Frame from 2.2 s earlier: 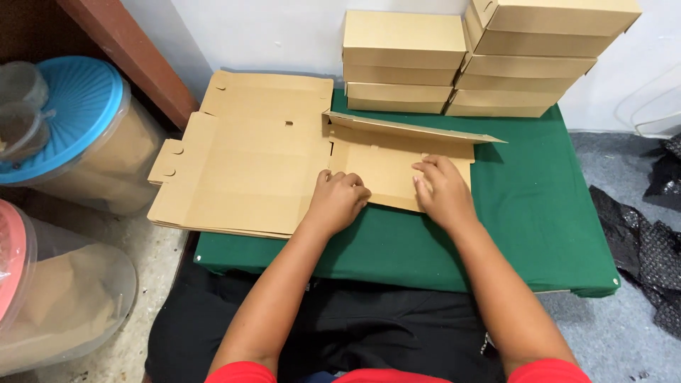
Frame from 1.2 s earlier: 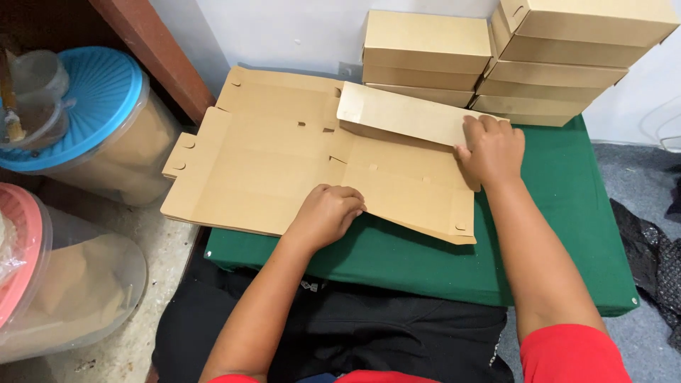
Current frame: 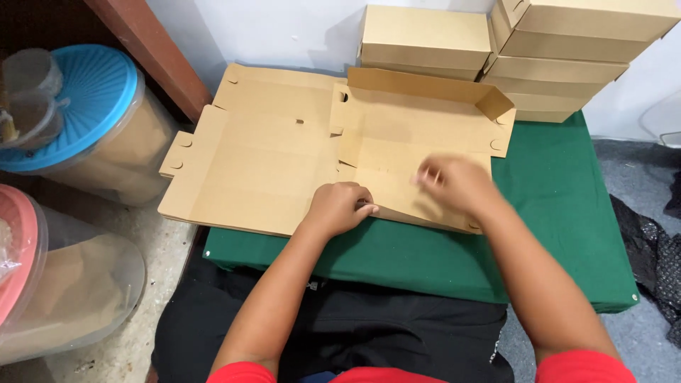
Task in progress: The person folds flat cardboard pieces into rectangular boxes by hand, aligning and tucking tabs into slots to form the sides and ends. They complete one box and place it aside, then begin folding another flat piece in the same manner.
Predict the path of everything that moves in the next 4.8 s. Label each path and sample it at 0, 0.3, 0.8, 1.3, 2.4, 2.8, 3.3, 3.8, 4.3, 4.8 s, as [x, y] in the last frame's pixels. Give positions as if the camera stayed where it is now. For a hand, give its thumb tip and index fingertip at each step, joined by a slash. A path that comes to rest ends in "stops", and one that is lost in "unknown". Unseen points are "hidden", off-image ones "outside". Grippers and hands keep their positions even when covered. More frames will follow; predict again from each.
partly folded brown cardboard box blank: [420, 147] [423, 147] [420, 142] [408, 144] stops
left hand: [373, 209]/[369, 207] [374, 206]/[366, 206] [389, 197]/[372, 189] [365, 202]/[351, 196] [365, 173]/[361, 173] [367, 173]/[361, 174] [366, 178]/[369, 173] [371, 177]/[368, 173] [366, 178]/[369, 167] [406, 189]/[403, 167]
right hand: [419, 178]/[422, 176] [431, 219]/[445, 222] [453, 214]/[456, 219] [441, 208]/[451, 209] [452, 174]/[458, 172] [387, 175]/[393, 172] [397, 175]/[401, 167] [376, 180]/[393, 164] [427, 188]/[440, 162] [409, 185]/[423, 161]

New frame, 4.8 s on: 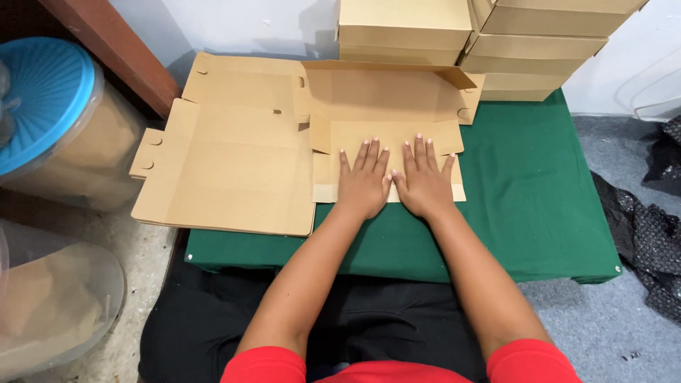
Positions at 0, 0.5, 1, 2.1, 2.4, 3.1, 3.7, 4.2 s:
partly folded brown cardboard box blank: [388, 130] [386, 129] [385, 130] [392, 125] [389, 130] [397, 157] stops
left hand: [390, 174]/[386, 152] [367, 178]/[368, 157] [371, 178]/[373, 155] [362, 185]/[360, 174] [368, 179]/[363, 177] [365, 163]/[357, 167] [367, 169]/[367, 150] [371, 170]/[364, 149]
right hand: [393, 171]/[406, 145] [407, 172]/[426, 145] [382, 169]/[389, 142] [413, 192]/[413, 181] [432, 182]/[431, 179] [409, 167]/[423, 173] [402, 171]/[406, 147] [378, 174]/[399, 147]

